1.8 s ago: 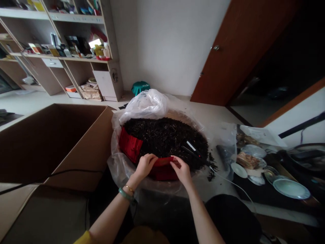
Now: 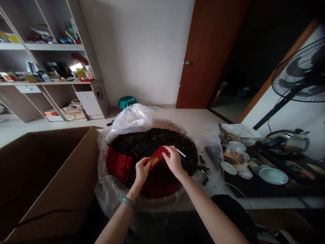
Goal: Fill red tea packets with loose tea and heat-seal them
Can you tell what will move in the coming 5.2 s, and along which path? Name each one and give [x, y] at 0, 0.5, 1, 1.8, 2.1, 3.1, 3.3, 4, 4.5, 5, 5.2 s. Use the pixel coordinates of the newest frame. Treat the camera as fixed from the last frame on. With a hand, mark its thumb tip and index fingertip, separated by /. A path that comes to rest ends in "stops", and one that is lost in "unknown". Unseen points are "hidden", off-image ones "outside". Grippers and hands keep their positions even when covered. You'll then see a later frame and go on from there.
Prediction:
red tea packet with gold label: [156, 158] [152, 162] [152, 160] [153, 163] [155, 161] [155, 166] [154, 167] [151, 167] [149, 166] [141, 161] [140, 161]
left hand: [152, 160]/[153, 160] [149, 162]/[149, 162] [149, 162]/[149, 163] [150, 162]/[150, 163] [147, 162]/[149, 161] [155, 170]/[155, 159] [156, 171]/[155, 160] [156, 170]/[152, 159] [150, 169]/[149, 161] [144, 163]/[138, 156] [144, 163]/[137, 156]
right hand: [164, 152]/[163, 146] [162, 154]/[159, 150] [160, 155]/[158, 151] [159, 161]/[162, 166] [158, 162]/[160, 164] [155, 159]/[151, 164] [156, 160]/[152, 164] [154, 161]/[147, 166] [155, 158]/[148, 165] [153, 170]/[146, 160] [150, 172]/[144, 159]

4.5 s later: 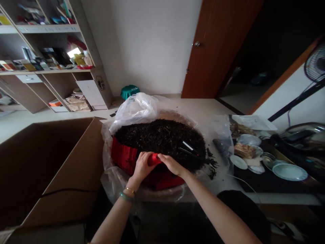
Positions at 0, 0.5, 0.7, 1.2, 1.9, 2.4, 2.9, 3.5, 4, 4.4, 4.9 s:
red tea packet with gold label: [154, 159] [146, 153] [145, 153] [145, 154] [148, 153] [151, 155] [150, 156] [150, 154] [151, 152] [150, 155] [147, 154]
left hand: [155, 161]/[154, 153] [149, 155]/[142, 148] [148, 155]/[142, 148] [150, 155]/[142, 148] [151, 156]/[145, 144] [155, 157]/[149, 148] [154, 157]/[149, 149] [156, 158]/[146, 145] [155, 156]/[150, 147] [154, 157]/[148, 149] [151, 155]/[144, 149]
right hand: [161, 152]/[153, 158] [158, 162]/[151, 152] [155, 164]/[149, 151] [155, 168]/[150, 156] [157, 142]/[158, 138] [151, 143]/[151, 139] [151, 147]/[148, 139] [154, 148]/[153, 151] [151, 149]/[152, 153] [151, 147]/[149, 149] [158, 155]/[154, 154]

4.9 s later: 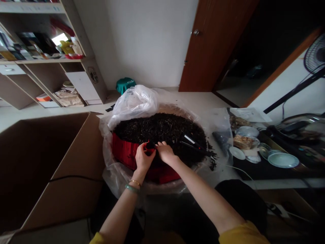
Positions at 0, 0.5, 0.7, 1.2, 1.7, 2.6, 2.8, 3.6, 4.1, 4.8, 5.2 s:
red tea packet with gold label: [149, 149] [150, 150] [149, 149] [149, 149] [149, 149] [154, 148] [158, 148] [158, 146] [157, 153] [157, 155] [159, 153]
left hand: [153, 150]/[146, 144] [153, 150]/[146, 144] [153, 150]/[146, 144] [153, 150]/[146, 143] [153, 150]/[147, 143] [157, 152]/[151, 143] [160, 148]/[160, 144] [161, 145]/[159, 142] [159, 144]/[158, 142] [157, 144]/[156, 146] [158, 144]/[158, 145]
right hand: [159, 150]/[155, 149] [158, 154]/[155, 148] [157, 154]/[155, 150] [155, 142]/[152, 135] [154, 141]/[151, 136] [158, 147]/[157, 147] [163, 145]/[163, 144] [160, 143]/[159, 142] [159, 148]/[159, 148] [160, 148]/[163, 151] [161, 145]/[163, 141]

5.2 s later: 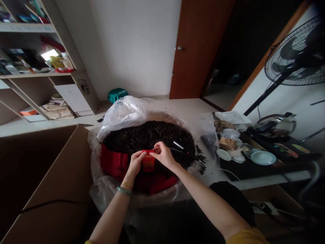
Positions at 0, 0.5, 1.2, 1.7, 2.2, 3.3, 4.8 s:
black handheld heat sealer: [182, 150] [182, 150] [179, 149] [168, 143] [153, 153] [153, 153] [170, 143]
left hand: [146, 152]/[147, 153] [149, 155]/[151, 157] [148, 154]/[149, 152] [150, 156]/[151, 154] [154, 160]/[155, 160] [156, 165]/[154, 164] [148, 153]/[150, 159]
right hand: [150, 153]/[152, 149] [151, 153]/[152, 151] [178, 155]/[179, 145] [164, 147]/[163, 137] [154, 159]/[151, 150] [154, 157]/[151, 152] [149, 155]/[151, 157]

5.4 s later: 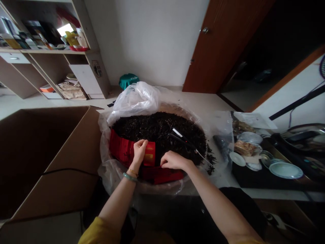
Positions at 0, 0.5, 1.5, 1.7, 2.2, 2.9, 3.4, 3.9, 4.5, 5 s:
red tea packet with gold label: [149, 154] [138, 125] [134, 119] stops
red tea packet with gold label: [164, 172] [164, 144] [162, 150] [160, 148] [162, 147] [162, 149] [161, 150] [161, 147] [160, 149] [153, 142]
left hand: [148, 140]/[145, 147] [128, 136]/[127, 133] [160, 149]/[160, 150] [159, 148]/[159, 148] [159, 147]/[159, 150] [159, 148]/[159, 149] [159, 147]/[159, 149] [163, 151]/[161, 141] [160, 151]/[161, 146] [155, 144]/[151, 138]
right hand: [164, 167]/[162, 168] [169, 150]/[170, 147] [167, 141]/[162, 135] [166, 142]/[160, 136] [165, 142]/[165, 133] [165, 142]/[166, 142] [163, 145]/[166, 150] [163, 144]/[161, 148] [162, 143]/[159, 148] [162, 150]/[158, 147]

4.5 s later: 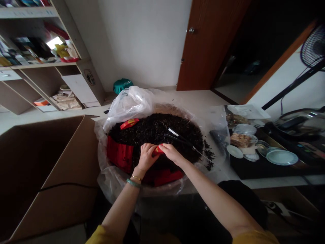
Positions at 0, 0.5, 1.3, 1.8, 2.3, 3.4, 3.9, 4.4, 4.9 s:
red tea packet with gold label: [157, 150] [150, 144] [151, 145] [149, 143] [152, 147] [148, 146] [148, 147] [150, 147] [151, 147]
left hand: [158, 152]/[158, 147] [152, 146]/[148, 140] [153, 148]/[148, 142] [150, 147]/[146, 141] [155, 150]/[151, 143] [152, 147]/[146, 142] [152, 147]/[145, 141] [155, 149]/[148, 139] [157, 150]/[150, 140]
right hand: [158, 145]/[156, 150] [160, 151]/[155, 149] [158, 169]/[151, 157] [159, 148]/[157, 142] [156, 142]/[157, 135] [160, 157]/[154, 153] [159, 152]/[155, 150] [155, 145]/[153, 144] [156, 145]/[152, 144]

